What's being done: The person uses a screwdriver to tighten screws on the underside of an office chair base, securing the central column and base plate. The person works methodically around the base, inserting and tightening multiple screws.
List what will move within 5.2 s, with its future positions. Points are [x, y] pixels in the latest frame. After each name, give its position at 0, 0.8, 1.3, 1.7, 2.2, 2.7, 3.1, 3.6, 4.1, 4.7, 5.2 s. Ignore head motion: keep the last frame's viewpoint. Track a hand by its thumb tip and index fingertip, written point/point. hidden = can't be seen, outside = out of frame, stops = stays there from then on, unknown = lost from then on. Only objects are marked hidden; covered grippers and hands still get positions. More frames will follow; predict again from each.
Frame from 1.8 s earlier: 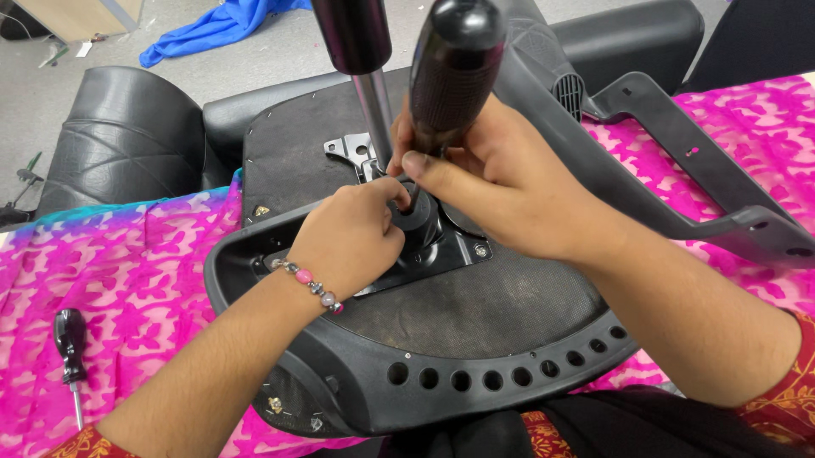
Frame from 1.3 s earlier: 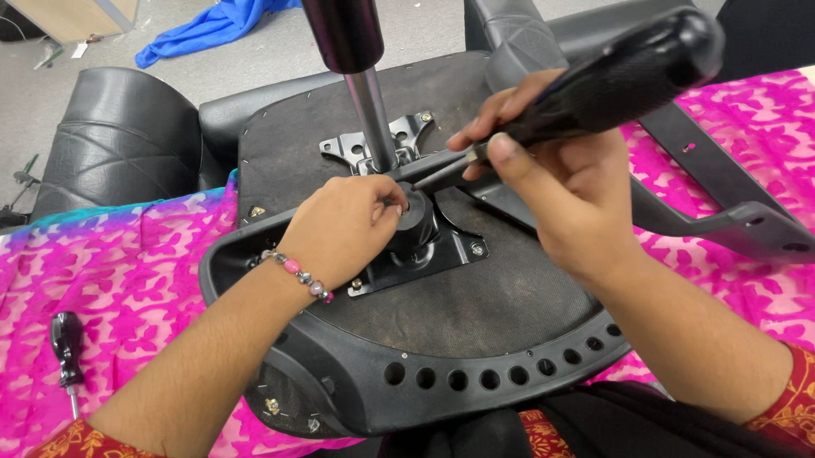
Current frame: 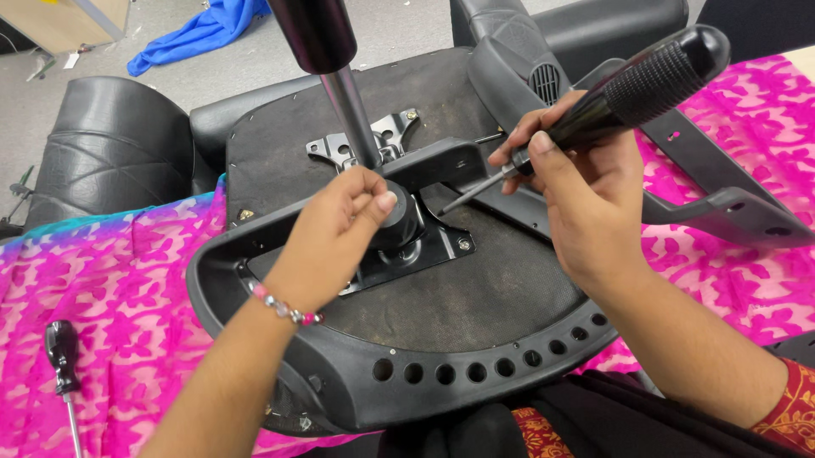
black-handled screwdriver: [592, 120] [462, 256] [473, 279] [471, 267] [470, 253] stops
small dark screw: hidden hidden hidden [471, 258] [484, 269] [506, 298] [522, 320] hidden hidden hidden hidden
left hand: [395, 199]/[387, 206] [405, 248]/[416, 254] [425, 244]/[420, 251] [464, 253]/[462, 265] [474, 258]/[480, 282] [492, 277]/[495, 275] [533, 340]/[512, 329] [528, 325]/[514, 330] [510, 318]/[518, 326] [371, 241]/[391, 257] [371, 246]/[386, 265]
right hand: [541, 144]/[550, 118] [475, 281]/[470, 250] [473, 298]/[476, 272] [482, 270]/[473, 251] [487, 279]/[491, 269] [517, 266]/[527, 260] [539, 328]/[532, 314] [546, 317]/[548, 302] [530, 328]/[531, 313] [553, 302]/[549, 291] [609, 256]/[600, 249]

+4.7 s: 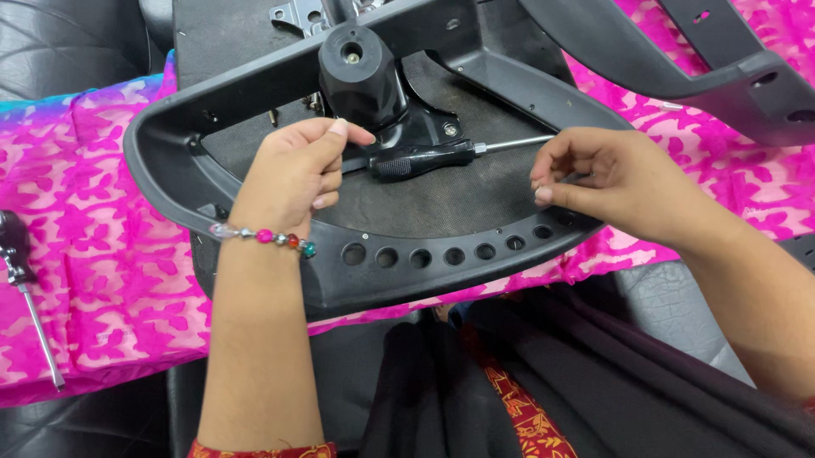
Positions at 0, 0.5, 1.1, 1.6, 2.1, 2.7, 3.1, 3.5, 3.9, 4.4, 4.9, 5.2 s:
left hand: [343, 126]/[365, 147] [343, 134]/[361, 158] [359, 147]/[374, 169] [462, 206]/[451, 206] [503, 235]/[484, 247] [493, 242]/[494, 244] [489, 240]/[491, 245] [488, 240]/[491, 243] [487, 237]/[490, 241] [487, 237]/[492, 241] [469, 189]/[466, 180] [450, 175]/[463, 169]
right hand: [542, 198]/[538, 186] [608, 143]/[599, 137] [649, 128]/[647, 116] [563, 207]/[557, 201] [510, 229]/[511, 217] [507, 245]/[509, 231] [502, 238]/[506, 227] [497, 238]/[496, 224] [496, 236]/[498, 222] [497, 234]/[499, 223] [490, 175]/[494, 169] [484, 174]/[481, 168]

